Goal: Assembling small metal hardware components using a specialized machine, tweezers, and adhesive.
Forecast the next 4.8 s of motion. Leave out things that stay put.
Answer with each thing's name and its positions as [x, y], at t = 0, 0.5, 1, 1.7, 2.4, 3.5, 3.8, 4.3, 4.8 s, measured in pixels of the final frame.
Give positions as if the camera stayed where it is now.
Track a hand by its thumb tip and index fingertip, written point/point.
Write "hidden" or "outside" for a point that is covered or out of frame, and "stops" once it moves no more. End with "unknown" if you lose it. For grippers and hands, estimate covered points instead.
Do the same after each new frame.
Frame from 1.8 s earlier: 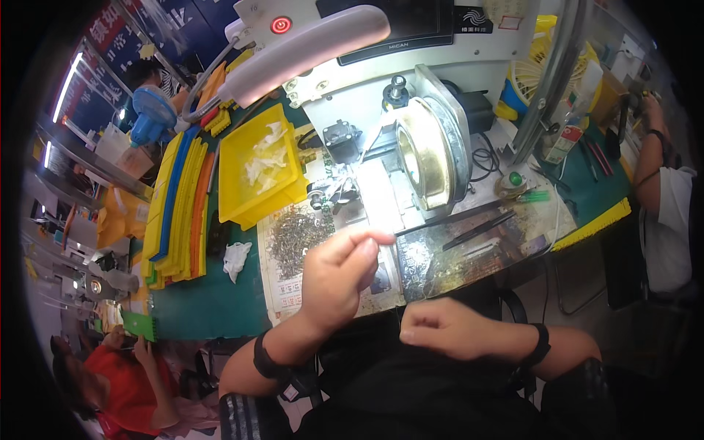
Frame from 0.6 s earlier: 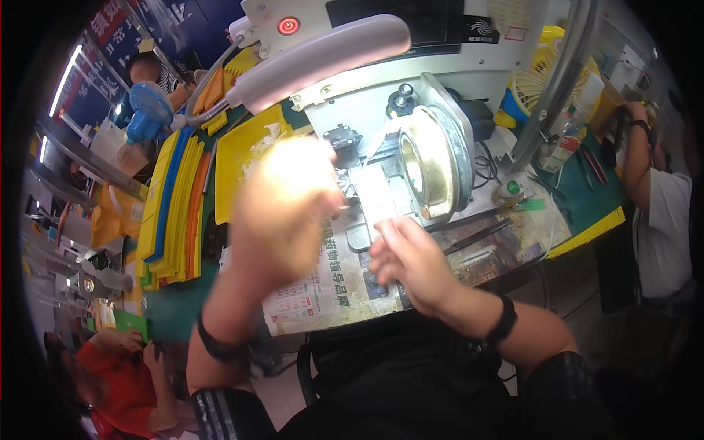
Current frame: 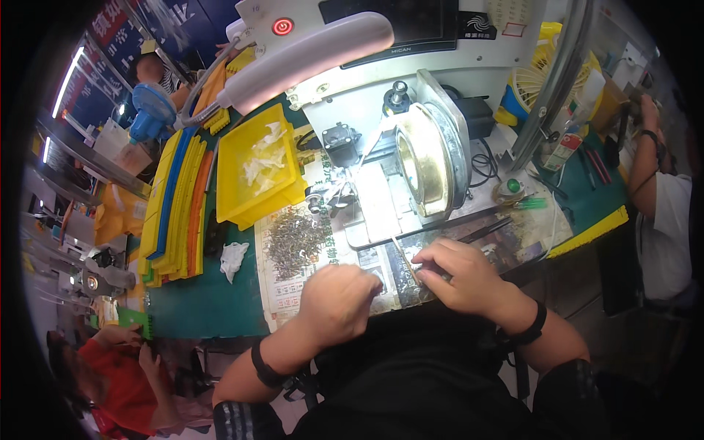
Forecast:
left hand: [367, 287]/[372, 285] [354, 290]/[354, 290] [353, 288]/[353, 288] [350, 292]/[350, 291] [298, 242]/[297, 240] [312, 254]/[313, 254] stops
right hand: [426, 272]/[423, 261] [501, 230]/[519, 182] [495, 220]/[516, 177] [496, 220]/[513, 180] [496, 219]/[511, 180] unknown

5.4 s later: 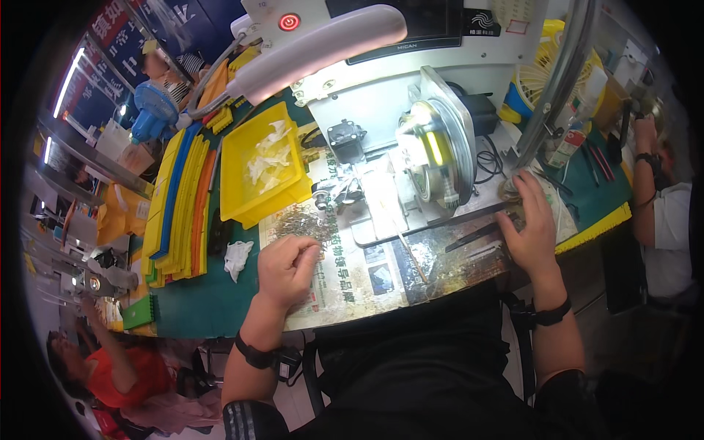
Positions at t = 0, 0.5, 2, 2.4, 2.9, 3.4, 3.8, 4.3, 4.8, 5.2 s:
thin wooden-handled pick tool: [412, 258] [412, 258] [388, 212] [392, 215] [394, 220] [392, 224] [390, 225] [388, 226] [388, 228] [381, 218]
left hand: [314, 249]/[314, 248] [298, 199]/[308, 176] [285, 199]/[286, 202] [303, 210]/[303, 207] [312, 209]/[314, 200] [294, 211]/[300, 214] [314, 203]/[321, 209] [323, 202]/[331, 215] [330, 218]/[339, 225] [356, 250]/[358, 246]
right hand: [504, 215]/[518, 179] [485, 244]/[480, 222] [386, 207]/[379, 238] [392, 213]/[384, 245] [394, 219]/[386, 248] [396, 225]/[389, 251] [392, 227]/[387, 251] [388, 226]/[383, 250] [388, 231]/[383, 254] [381, 217]/[372, 242]

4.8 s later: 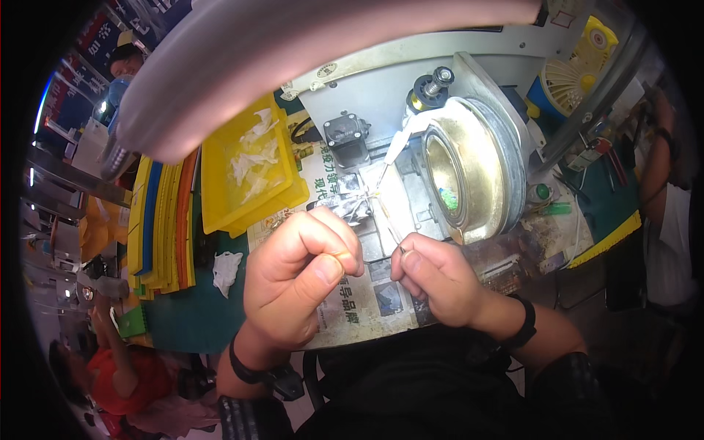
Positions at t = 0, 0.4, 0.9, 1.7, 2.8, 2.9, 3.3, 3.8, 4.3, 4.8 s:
thin wooden-handled pick tool: [398, 243] [390, 233] [385, 206] [383, 205] [379, 204] [380, 204] [380, 202] [420, 267] [420, 280] [420, 280]
left hand: [337, 262]/[347, 266] [368, 292]/[371, 288] [379, 295]/[380, 292] [381, 295]/[380, 292] [378, 294]/[379, 293] [380, 294]/[380, 292] [385, 301]/[385, 297] [282, 294]/[286, 290] [231, 149]/[224, 138] [220, 208]/[211, 178]
right hand: [402, 256]/[395, 278] [395, 241]/[383, 267] [388, 210]/[374, 240] [387, 208]/[374, 242] [386, 206]/[373, 241] [386, 204]/[373, 240] [387, 203]/[373, 239] [425, 285]/[421, 292] [477, 274]/[476, 253] [463, 343]/[453, 319]

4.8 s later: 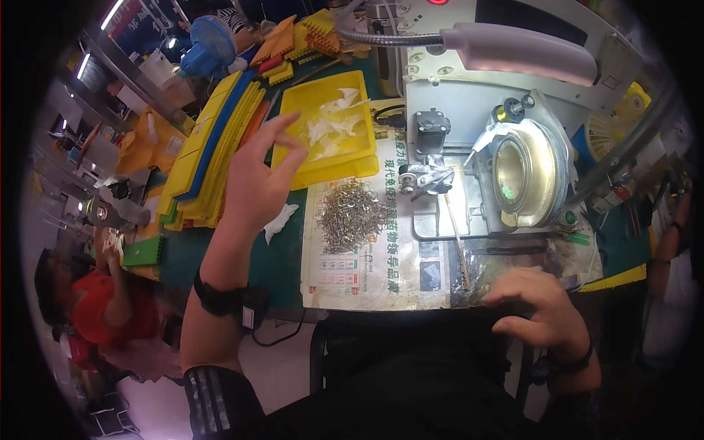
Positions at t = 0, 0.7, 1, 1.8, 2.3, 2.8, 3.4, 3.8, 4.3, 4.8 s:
white glue bottle with green tip: hidden hidden hidden [655, 156] [655, 156] [655, 156] [679, 163] [596, 214] [567, 200] [567, 194]
small thread-wrapped metal piece: hidden [449, 173] [447, 168] [442, 238] [474, 233] [467, 232] [465, 235] [473, 231] stops
left hand: [301, 153]/[298, 125] [415, 215]/[406, 205] [412, 202]/[398, 204] [430, 240]/[431, 235] [453, 235]/[455, 228] [450, 232]/[458, 227] [452, 230]/[451, 231] [462, 233]/[461, 228] [467, 234]/[464, 227] [468, 234]/[466, 228]
right hand: [493, 323]/[490, 297] [457, 167]/[446, 173] [451, 167]/[442, 172] [456, 233]/[449, 234] [492, 240]/[495, 222] [481, 249]/[487, 230] [665, 150]/[671, 166] [581, 269]/[607, 212] [547, 268]/[573, 208] [550, 260]/[571, 201]

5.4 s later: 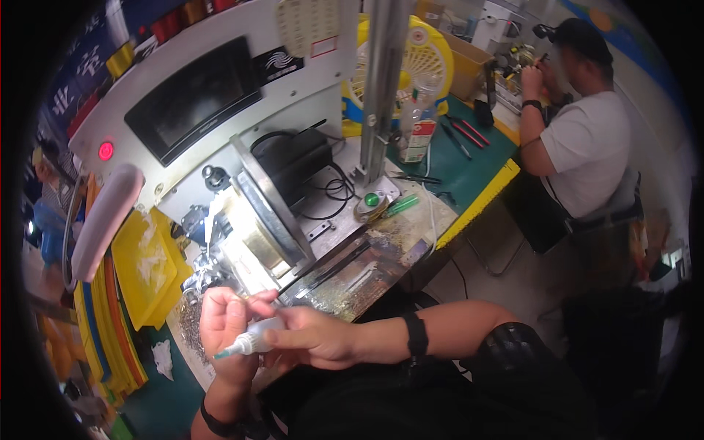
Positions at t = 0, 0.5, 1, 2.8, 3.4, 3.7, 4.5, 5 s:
white glue bottle with green tip: [255, 337] [248, 331] [268, 324] [283, 315] [298, 299] [309, 288] [372, 250] [297, 259]
green lighter: [401, 206] [408, 201] [368, 245] [343, 293] hidden hidden [399, 206] [399, 206]
small thread-wrapped metal piece: [244, 296] [238, 289] [243, 282] [259, 274] hidden hidden [270, 293] [268, 292]
left hand: [237, 299]/[239, 297] [232, 294]/[240, 295] [246, 284]/[253, 289] [263, 281]/[269, 286] [267, 281]/[269, 278] [276, 277]/[272, 273] [266, 294]/[255, 294] [265, 296]/[255, 296]
right hand: [266, 335]/[254, 334] [398, 206]/[399, 189] [382, 232]/[378, 234] [328, 307]/[335, 291] [373, 267]/[370, 253] [311, 300]/[314, 277] [373, 280]/[373, 232] [292, 299]/[292, 236]

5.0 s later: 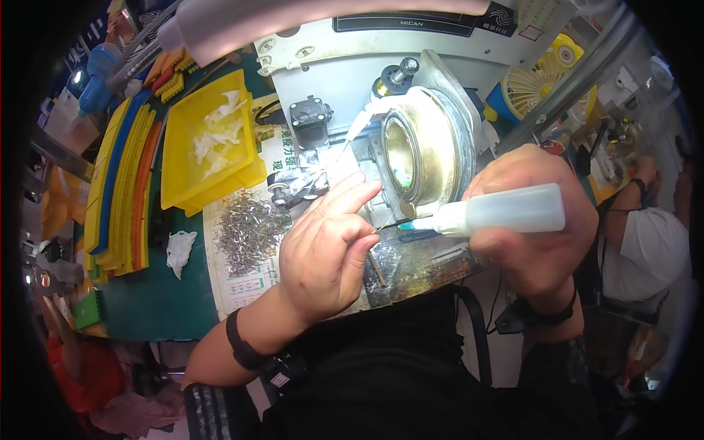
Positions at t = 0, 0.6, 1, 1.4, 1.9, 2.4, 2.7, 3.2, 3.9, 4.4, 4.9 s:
white glue bottle with green tip: [495, 212] [482, 207] [614, 165] [604, 97] [626, 98] [582, 90] [585, 108] [585, 108] hidden hidden hidden
dark metal tweezers: [435, 233] [435, 233] [435, 233] [435, 233] [435, 233] [435, 233] [435, 233] [446, 231] [520, 231] [478, 203] [455, 223]
small thread-wrapped metal piece: [382, 228] [381, 228] [371, 232] [350, 236] [348, 232] [351, 231] [366, 231] [371, 231] [379, 229] [378, 229] [384, 239]
left hand: [373, 230]/[366, 226] [375, 232]/[366, 226] [354, 234]/[354, 230] [343, 227]/[336, 231] [338, 227]/[332, 229] [343, 228]/[337, 233] [354, 230]/[350, 230] [357, 232]/[353, 235] [368, 236]/[363, 233] [374, 236]/[367, 232] [379, 243]/[372, 237]
right hand: [472, 253]/[497, 186] [457, 246]/[483, 181] [617, 161]/[615, 151] [605, 92]/[605, 95] [624, 90]/[622, 93] [601, 98]/[605, 101] [496, 235]/[496, 216] [480, 242]/[484, 231] [551, 231]/[534, 223] [516, 201]/[493, 198] [464, 223]/[455, 224]

